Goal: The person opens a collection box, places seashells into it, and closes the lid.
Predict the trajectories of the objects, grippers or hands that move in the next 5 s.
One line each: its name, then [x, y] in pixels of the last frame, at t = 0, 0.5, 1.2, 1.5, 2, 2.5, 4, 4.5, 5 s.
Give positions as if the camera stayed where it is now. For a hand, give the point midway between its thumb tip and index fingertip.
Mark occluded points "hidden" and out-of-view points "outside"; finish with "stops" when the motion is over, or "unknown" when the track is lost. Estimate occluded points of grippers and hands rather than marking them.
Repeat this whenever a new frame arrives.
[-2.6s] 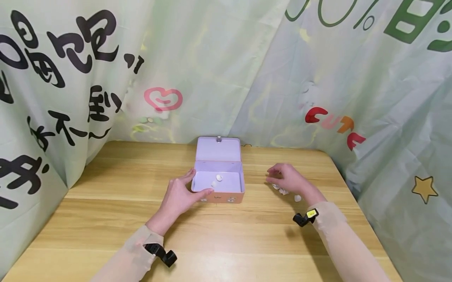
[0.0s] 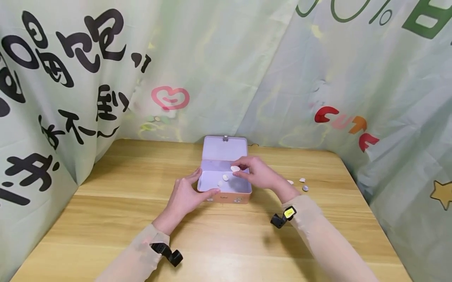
white seashell: [235, 168] [232, 171] [229, 183] stops
white seashell: [290, 183] [290, 183] [290, 183] [290, 183] [290, 183] [290, 183] [286, 172] [268, 166] [252, 164]
right hand: [235, 172] [232, 175] [233, 174] [243, 168] [270, 165] [287, 174] [288, 173] [269, 167] [253, 167]

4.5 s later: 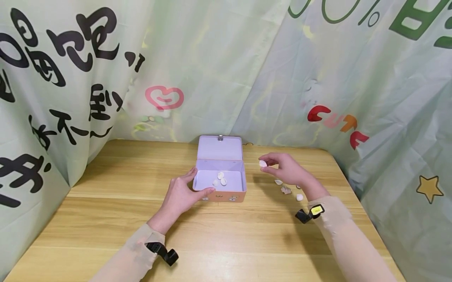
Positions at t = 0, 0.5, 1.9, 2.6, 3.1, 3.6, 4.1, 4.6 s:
white seashell: [263, 164] [247, 162] [210, 172] [209, 179] stops
right hand: [264, 165] [248, 165] [212, 175] [221, 169] [251, 163] [275, 174] [281, 182] [281, 185]

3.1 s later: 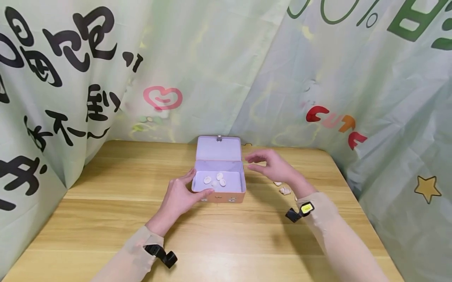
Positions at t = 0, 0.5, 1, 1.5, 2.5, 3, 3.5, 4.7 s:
white seashell: [278, 183] [278, 183] [278, 183] [278, 182] [258, 165] [241, 164] [230, 169] [220, 177]
right hand: [250, 164] [274, 175] [280, 182] [280, 185] [259, 167] [242, 168] [231, 173] [223, 180]

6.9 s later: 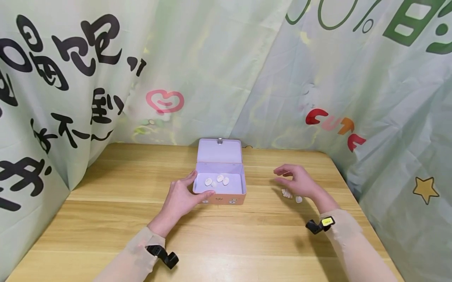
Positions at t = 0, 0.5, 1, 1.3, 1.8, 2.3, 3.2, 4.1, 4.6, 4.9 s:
small white seashell: [297, 181] [297, 181] [297, 181] [297, 181] [297, 179] [293, 174] [271, 164] [245, 166] [233, 167] [227, 170]
right hand: [279, 177] [291, 175] [298, 180] [300, 181] [300, 180] [296, 174] [273, 165] [246, 169] [234, 170] [228, 173]

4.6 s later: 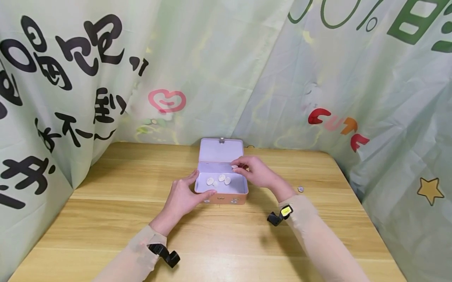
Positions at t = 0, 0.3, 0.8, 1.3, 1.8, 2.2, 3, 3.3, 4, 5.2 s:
small white seashell: [234, 167] [229, 170] [224, 174] [223, 185] stops
small spiky conch shell: [288, 193] [288, 193] [288, 193] [288, 193] [288, 193] [288, 193] [288, 193] [288, 193] [285, 184] [245, 172]
right hand: [236, 169] [230, 172] [225, 176] [224, 176] [240, 172] [263, 174] [289, 188] [289, 195] [287, 186] [246, 174]

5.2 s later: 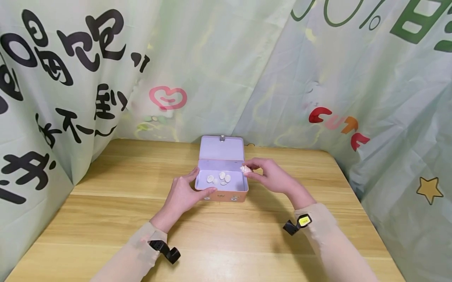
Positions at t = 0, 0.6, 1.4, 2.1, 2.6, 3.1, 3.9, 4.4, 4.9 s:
small spiky conch shell: [246, 170] [231, 174] [226, 179] [232, 182] stops
right hand: [247, 172] [232, 177] [229, 182] [240, 173] [259, 174] [291, 179] [303, 189] [302, 189] [303, 193]

